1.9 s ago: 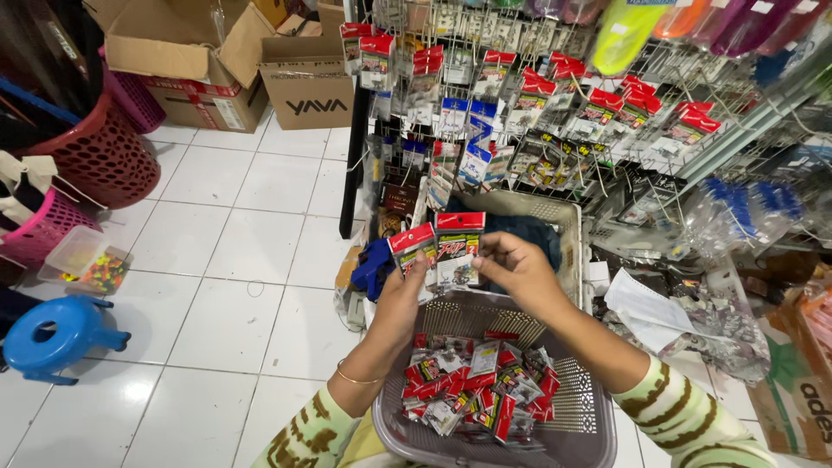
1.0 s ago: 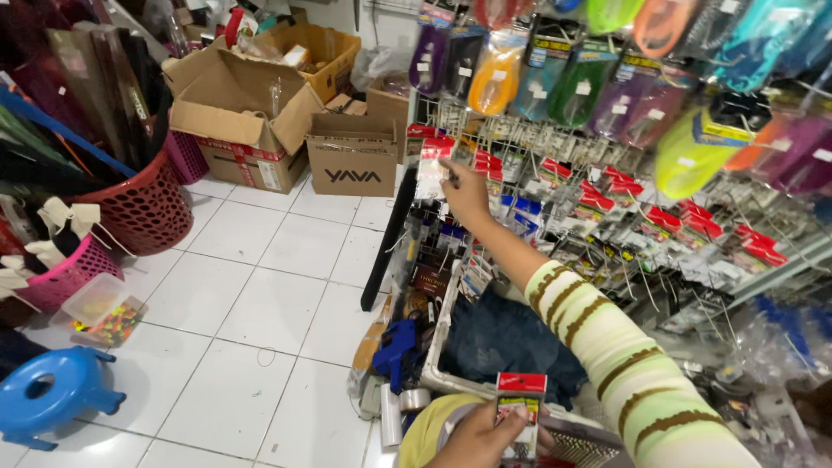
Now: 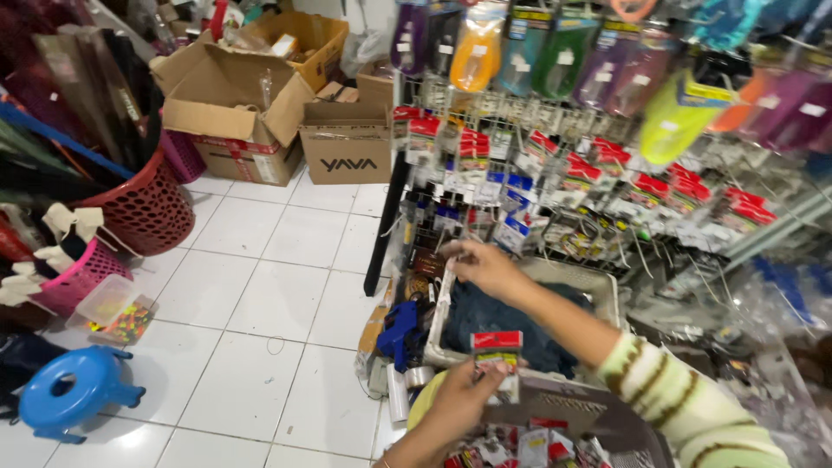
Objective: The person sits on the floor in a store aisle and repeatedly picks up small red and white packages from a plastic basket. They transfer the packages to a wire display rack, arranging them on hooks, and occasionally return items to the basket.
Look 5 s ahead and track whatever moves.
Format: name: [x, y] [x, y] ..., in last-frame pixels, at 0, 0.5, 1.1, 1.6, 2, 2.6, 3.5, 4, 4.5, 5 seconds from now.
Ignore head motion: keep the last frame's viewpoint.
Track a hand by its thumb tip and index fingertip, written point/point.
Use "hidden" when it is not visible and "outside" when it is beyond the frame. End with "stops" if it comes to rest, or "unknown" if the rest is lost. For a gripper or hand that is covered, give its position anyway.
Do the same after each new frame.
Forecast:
red and white packet: [497, 365] [495, 352] [528, 335] [442, 163] [416, 142] [416, 143] [423, 141] stops
left hand: [505, 363]/[521, 362] [491, 347]/[504, 353] [498, 364]/[518, 358] [534, 407]/[546, 404] [525, 400]/[534, 393] [526, 399]/[536, 392] [528, 399]/[535, 401] [540, 426]/[538, 412] [538, 446]/[540, 426] [543, 443]/[543, 416]
right hand: [448, 265]/[440, 254] [529, 386]/[531, 333] [551, 357]/[545, 333] [461, 180]/[454, 155] [428, 157]/[425, 134] [426, 161]/[425, 139] [513, 324]/[501, 318] [560, 450]/[557, 430] outside/[555, 439] outside/[541, 435]

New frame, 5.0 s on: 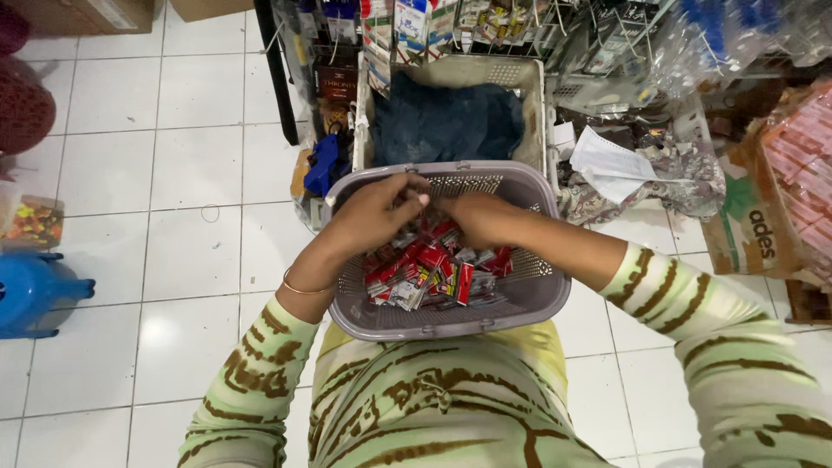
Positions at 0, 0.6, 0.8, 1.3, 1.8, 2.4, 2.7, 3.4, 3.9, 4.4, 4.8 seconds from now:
red and white packet: hidden [442, 167] [439, 154] [416, 148] [428, 148] [458, 129] [451, 135] [446, 137] [434, 157] [567, 5] outside
red and white packet: hidden hidden hidden hidden hidden [434, 142] [437, 151] [427, 149] [414, 169] [407, 164] [404, 169]
red and white packet: hidden [436, 212] [434, 202] [401, 181] [387, 160] [381, 152] [368, 145] [414, 172] hidden hidden hidden
left hand: [423, 207]/[427, 187] [434, 173]/[447, 152] [450, 186]/[466, 170] [440, 167]/[437, 155] [417, 149]/[419, 153] [384, 137]/[403, 123] [383, 149]/[367, 124] [403, 179]/[408, 163] [435, 163]/[427, 192] [412, 153]/[438, 166] [409, 165]/[420, 178]
right hand: [463, 243]/[442, 213] [443, 185]/[433, 147] [441, 169]/[432, 117] [429, 163]/[434, 140] [428, 170]/[433, 147] [474, 138]/[474, 118] [458, 148]/[455, 123] [457, 148]/[456, 132] [430, 167]/[436, 140] [562, 24]/outside outside

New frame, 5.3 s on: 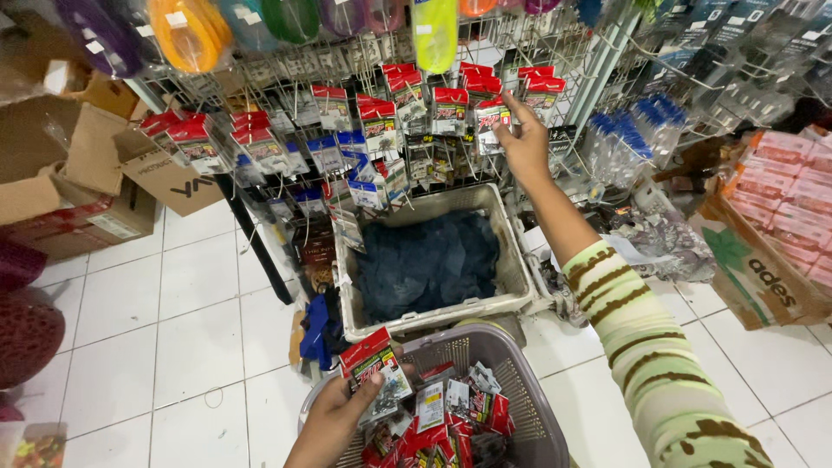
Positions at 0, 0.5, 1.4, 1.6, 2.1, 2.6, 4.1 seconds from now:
red and white packet: [491, 125] [495, 123] [486, 100] stops
red and white packet: [377, 371] [379, 370] [378, 367] [377, 360] [375, 355] [419, 314] [452, 117]
left hand: [380, 368]/[389, 365] [383, 368]/[401, 364] [381, 366]/[393, 365] [380, 362]/[385, 367] [388, 358]/[376, 358] [356, 365]/[373, 357] [360, 355]/[392, 359]
right hand: [495, 124]/[505, 90] [499, 125]/[510, 90] [482, 132]/[507, 82] [464, 183]/[474, 147] [395, 377]/[387, 305] [444, 324]/[440, 273] [458, 145]/[470, 95]

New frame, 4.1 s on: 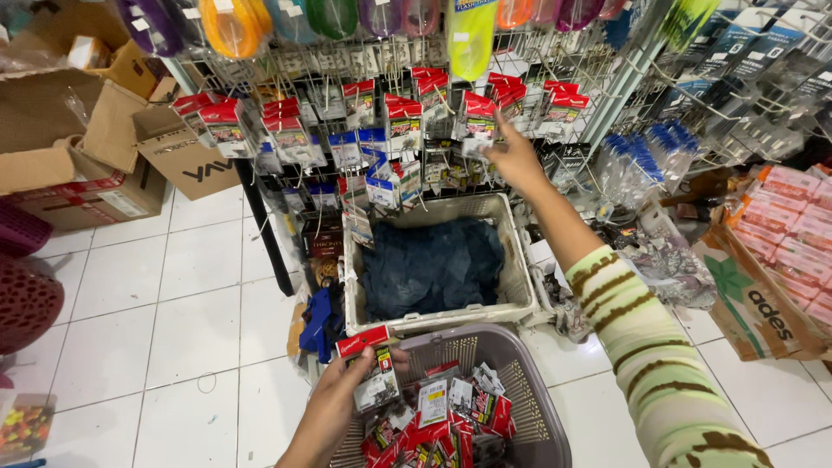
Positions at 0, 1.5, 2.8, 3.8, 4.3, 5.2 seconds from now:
red and white packet: [370, 368] [447, 275] [513, 122] hidden hidden hidden
left hand: [372, 344]/[402, 352] [345, 353]/[393, 321] [358, 341]/[401, 327] [361, 347]/[396, 326] [374, 370]/[404, 348] [376, 366]/[421, 357]
right hand: [479, 151]/[495, 104] [464, 286]/[463, 242] [524, 133]/[525, 102] [425, 417]/[417, 404] outside/[399, 422] [424, 405]/[416, 404]

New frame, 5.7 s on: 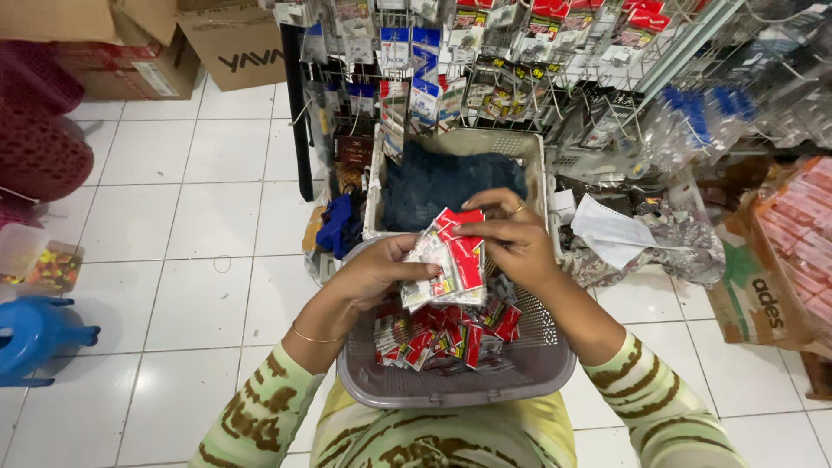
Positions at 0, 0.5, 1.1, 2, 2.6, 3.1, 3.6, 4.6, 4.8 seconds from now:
red and white packet: [455, 247] [467, 220] [489, 201] [416, 78] [349, 25] [350, 26] [352, 15] stops
red and white packet: [438, 250] [436, 235] [432, 221] [438, 221] [437, 221] [438, 222] [427, 206] [447, 166] [447, 160]
red and white packet: [450, 269] [442, 255] [434, 253] [432, 240] [424, 244] [426, 243] [416, 223] [399, 223] [406, 229]
red and white packet: [432, 263] [430, 244] [423, 235] [423, 232] [429, 231] [430, 232] [417, 213] [380, 202] [388, 208]
left hand: [441, 270]/[448, 249] [439, 257]/[437, 240] [426, 249]/[429, 237] [427, 241]/[433, 229] [422, 245]/[427, 237] [423, 245]/[428, 234] [417, 229]/[417, 215] [397, 216]/[391, 204] [406, 222]/[399, 206]
right hand: [472, 233]/[459, 231] [469, 238]/[478, 192] [507, 200]/[516, 160] [431, 81]/[420, 52] [360, 36]/outside [361, 38]/outside [389, 113]/[380, 96] [465, 184]/[467, 145] [466, 175]/[466, 146]

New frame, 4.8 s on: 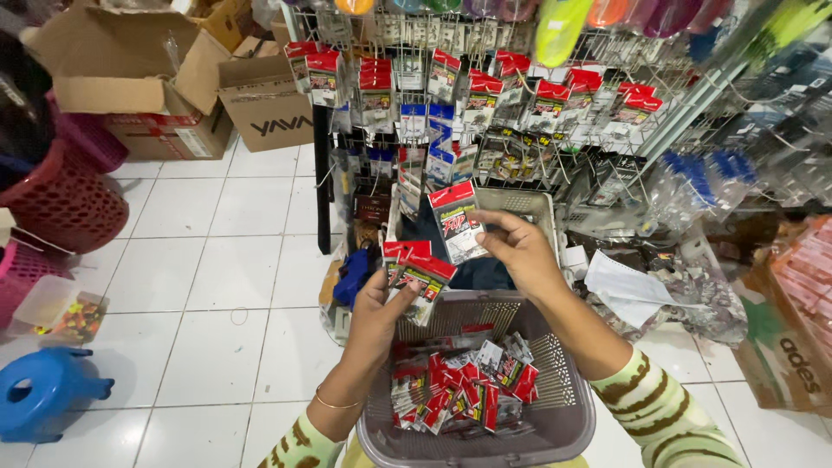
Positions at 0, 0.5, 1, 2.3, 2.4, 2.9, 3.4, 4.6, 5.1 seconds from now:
red and white packet: [459, 222] [398, 132] [374, 110] [373, 100] stops
red and white packet: [421, 286] [431, 296] [431, 291] [421, 282] [424, 283] [445, 254] [394, 183] [313, 81] [311, 82]
red and white packet: [404, 266] [419, 279] [421, 279] [420, 253] [424, 254] [398, 274] [417, 283] [408, 287] [406, 283]
left hand: [422, 280]/[414, 264] [428, 291]/[430, 275] [428, 290]/[431, 275] [421, 278]/[418, 264] [426, 281]/[423, 265] [400, 266]/[400, 255] [413, 281]/[419, 271] [401, 283]/[412, 273] [401, 278]/[412, 270]
right hand: [477, 236]/[477, 210] [411, 151]/[403, 125] [384, 126]/[378, 104] [459, 279]/[450, 263] [453, 284]/[445, 266] [462, 273]/[458, 254] [417, 198]/[414, 154] [326, 97]/[322, 80] [323, 122]/[330, 98]

